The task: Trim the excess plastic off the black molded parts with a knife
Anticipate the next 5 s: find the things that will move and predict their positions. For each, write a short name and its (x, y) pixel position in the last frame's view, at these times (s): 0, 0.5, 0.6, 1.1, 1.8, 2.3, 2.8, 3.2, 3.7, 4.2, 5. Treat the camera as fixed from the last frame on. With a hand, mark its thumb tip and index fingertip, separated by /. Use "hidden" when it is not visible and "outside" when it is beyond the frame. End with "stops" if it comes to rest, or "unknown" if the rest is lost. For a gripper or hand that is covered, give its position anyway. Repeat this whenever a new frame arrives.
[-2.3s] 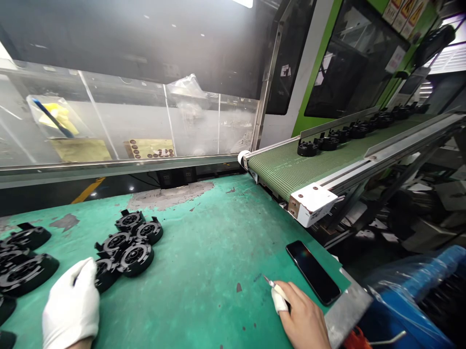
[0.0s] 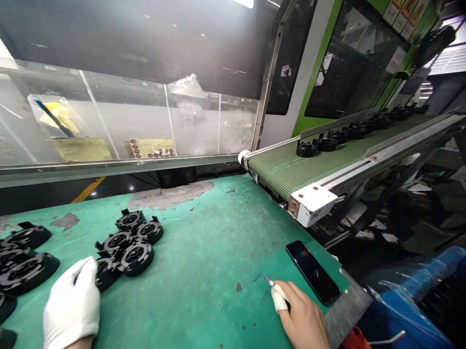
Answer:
left hand: (94, 259)/(93, 259) (93, 259)/(93, 260) (93, 259)/(93, 260) (94, 259)/(94, 260) (94, 257)/(94, 259) (94, 259)/(93, 260) (95, 257)/(94, 259) (93, 258)/(93, 260) (94, 258)/(94, 259) (96, 257)/(78, 257) (94, 258)/(94, 259)

